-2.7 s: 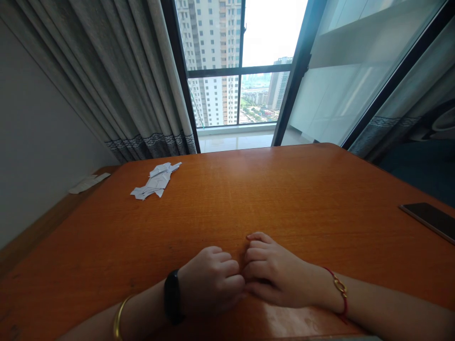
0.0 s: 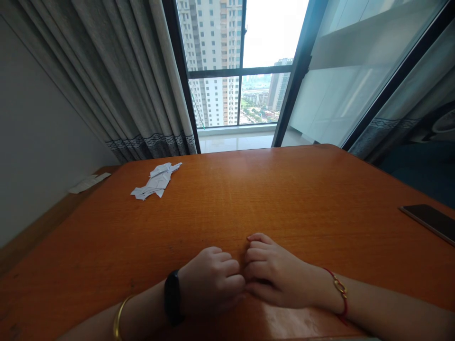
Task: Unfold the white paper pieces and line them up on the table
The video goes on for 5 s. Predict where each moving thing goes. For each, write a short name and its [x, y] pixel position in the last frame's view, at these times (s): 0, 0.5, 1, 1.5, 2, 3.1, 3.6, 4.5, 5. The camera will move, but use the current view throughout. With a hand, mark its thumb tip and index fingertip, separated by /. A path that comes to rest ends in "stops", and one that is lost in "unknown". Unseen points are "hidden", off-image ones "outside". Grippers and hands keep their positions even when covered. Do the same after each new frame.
pile of folded white paper pieces: [157, 181] [157, 181] [157, 181] [157, 181] [157, 181] [157, 181] [157, 181] [160, 177] [230, 217]
left hand: [244, 294]/[233, 289] [244, 293]/[232, 288] [244, 293]/[232, 290] [244, 293]/[233, 290] [244, 295]/[233, 290] [244, 293]/[233, 290] [248, 301]/[228, 296] [179, 176]/[178, 171] [242, 234]/[252, 216]
right hand: [247, 288]/[252, 287] [247, 288]/[251, 287] [246, 288]/[251, 287] [247, 288]/[252, 289] [247, 287]/[251, 288] [247, 287]/[251, 288] [248, 285]/[247, 286] [247, 280]/[244, 283] [250, 253]/[239, 230]

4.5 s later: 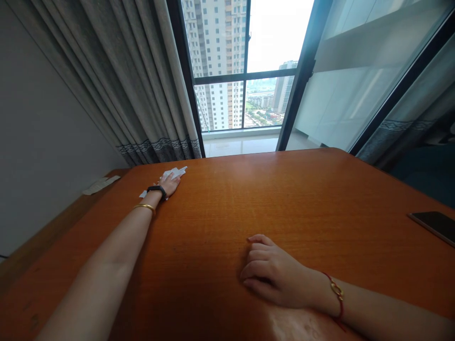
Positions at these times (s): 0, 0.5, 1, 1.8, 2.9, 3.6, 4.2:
pile of folded white paper pieces: [166, 180] [232, 220] [235, 227] [244, 241] [245, 239] [234, 214] [234, 208]
left hand: [185, 180]/[183, 175] [244, 238]/[254, 220] [188, 178]/[185, 172] [247, 244]/[248, 221] [181, 193]/[177, 192] [218, 217]/[215, 196] [199, 243]/[196, 224]
right hand: [248, 282]/[245, 285] [251, 256]/[241, 233] [246, 258]/[237, 230] [248, 254]/[240, 222] [251, 311]/[231, 249] [254, 223]/[257, 193] [263, 190]/[254, 187]

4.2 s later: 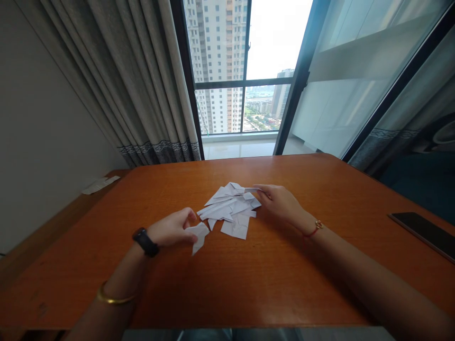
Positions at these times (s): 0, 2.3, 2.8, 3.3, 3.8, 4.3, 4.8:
pile of folded white paper pieces: [231, 207] [222, 192] stops
small stack of folded white papers: hidden hidden [231, 214] [224, 218] [223, 218] [225, 216] [246, 249]
right hand: [258, 190]/[250, 187] [248, 228]/[234, 217] [256, 212]/[244, 213] [239, 182]/[236, 177] [237, 172]/[241, 175] [226, 219]/[235, 223] [224, 195]/[226, 196]

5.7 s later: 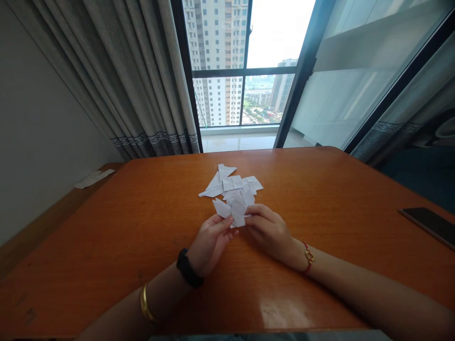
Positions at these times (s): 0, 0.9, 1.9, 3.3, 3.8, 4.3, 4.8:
small stack of folded white papers: [232, 210] [240, 209] [238, 222] [278, 159] [275, 160] stops
left hand: [234, 215]/[235, 211] [240, 220]/[232, 214] [236, 229]/[237, 223] [242, 227]/[238, 211] [242, 229]/[239, 213] [242, 230]/[241, 215] [245, 230]/[243, 225]
right hand: [249, 224]/[241, 228] [242, 226]/[239, 219] [244, 224]/[244, 226] [276, 161]/[280, 160] unknown

